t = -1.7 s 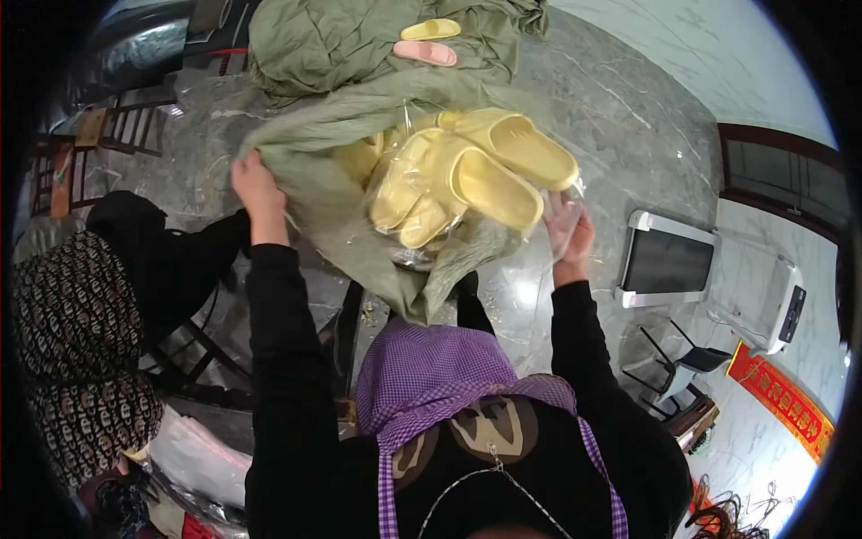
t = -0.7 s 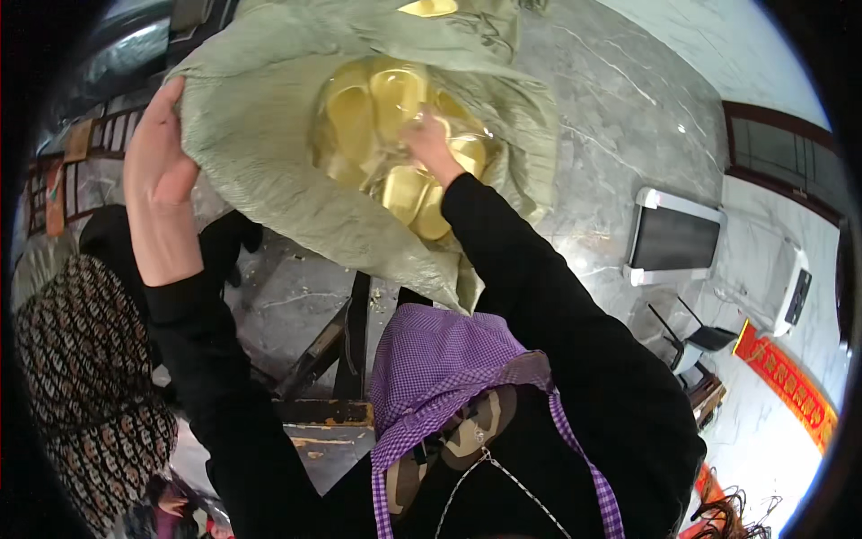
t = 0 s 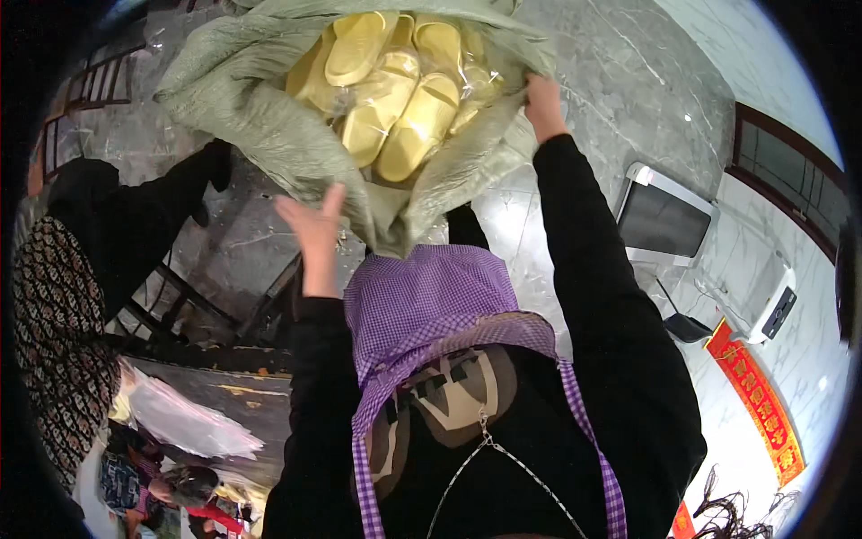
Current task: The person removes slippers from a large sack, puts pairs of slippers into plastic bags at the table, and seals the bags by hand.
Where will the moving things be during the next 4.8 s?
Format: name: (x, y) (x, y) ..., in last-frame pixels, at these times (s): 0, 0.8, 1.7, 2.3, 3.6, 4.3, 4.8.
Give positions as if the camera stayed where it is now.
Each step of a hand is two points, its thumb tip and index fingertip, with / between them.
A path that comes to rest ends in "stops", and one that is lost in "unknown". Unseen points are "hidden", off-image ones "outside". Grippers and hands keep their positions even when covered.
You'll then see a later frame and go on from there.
large green woven sack: (370, 115) (407, 152) (449, 199) (448, 160) (678, 455) stops
left hand: (340, 186)/(275, 196) (240, 273)/(251, 257) (358, 297)/(377, 293) (365, 281)/(378, 279) (346, 318)/(391, 113) (408, 481)/outside (426, 297)/(508, 52)
right hand: (525, 93)/(527, 81) (659, 146)/(645, 132) (467, 121)/(462, 100) (447, 205)/(450, 198) (567, 358)/(565, 347) (733, 537)/outside (765, 511)/(746, 520)

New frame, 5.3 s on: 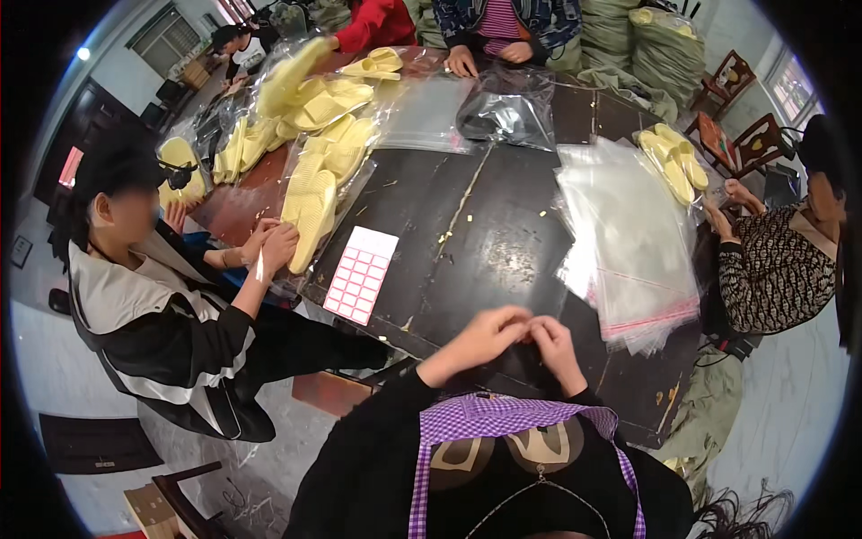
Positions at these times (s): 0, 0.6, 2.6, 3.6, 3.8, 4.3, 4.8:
bagged pair of yellow slippers: hidden hidden (534, 152) (534, 152) (534, 152) (540, 158) (599, 262)
left hand: (522, 329)/(531, 316) (505, 309)/(509, 303) unknown
right hand: (531, 328)/(527, 331) (571, 319)/(569, 322) (646, 329)/(649, 326) (643, 330)/(647, 327) (643, 331)/(648, 327) (640, 328)/(643, 323) (588, 286)/(579, 281)

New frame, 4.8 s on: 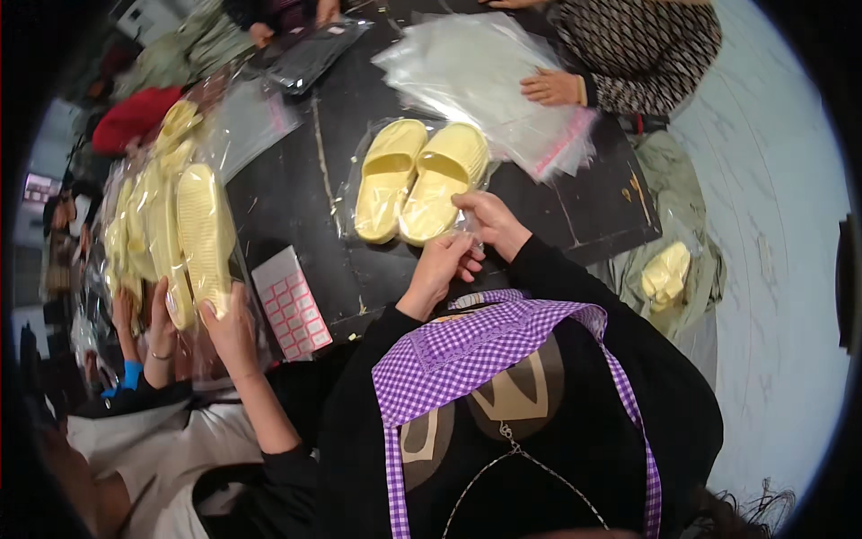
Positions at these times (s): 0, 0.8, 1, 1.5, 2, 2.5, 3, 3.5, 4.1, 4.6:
large green woven sack: (663, 276) (663, 276) (663, 276) (707, 252) (686, 253) (709, 242) (720, 239) (721, 241) (743, 235) (673, 226)
bagged pair of yellow slippers: (420, 182) (675, 289) (681, 305) (681, 333) (695, 269) (673, 262) stops
left hand: (472, 239)/(481, 247) (549, 290)/(549, 293) (594, 302)/(588, 305) (632, 249)/(625, 248) (628, 211)/(628, 212) (668, 206)/(668, 206) (670, 195)/(672, 194) (680, 138)/(680, 141) (670, 243)/(666, 225) (628, 266)/(624, 259)
right hand: (455, 195)/(446, 199) (667, 317)/(663, 311) (672, 337)/(666, 332) (674, 364)/(673, 358) (687, 306)/(688, 297) (644, 267)/(646, 261) (651, 285)/(645, 273) (680, 315)/(678, 313) (671, 329)/(671, 318) (676, 263)/(678, 255)

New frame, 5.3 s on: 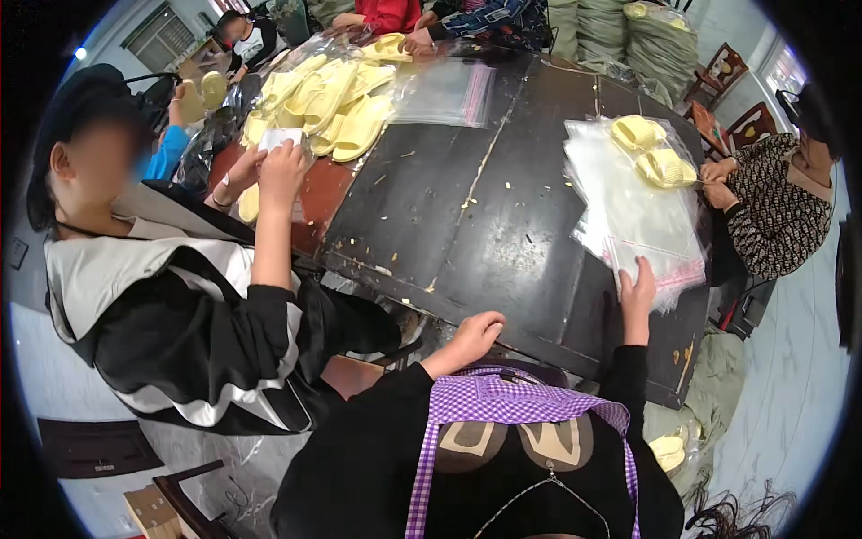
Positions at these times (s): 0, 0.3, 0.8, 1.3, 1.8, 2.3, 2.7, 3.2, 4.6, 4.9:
left hand: (499, 326)/(502, 320) (483, 300)/(484, 294) stops
right hand: (623, 272)/(637, 258) (630, 234)/(653, 217) (626, 230)/(639, 221) (641, 227)/(641, 229) (639, 220)/(644, 221) (620, 239)/(626, 233) (622, 242)/(627, 236) (630, 240)/(631, 239) stops

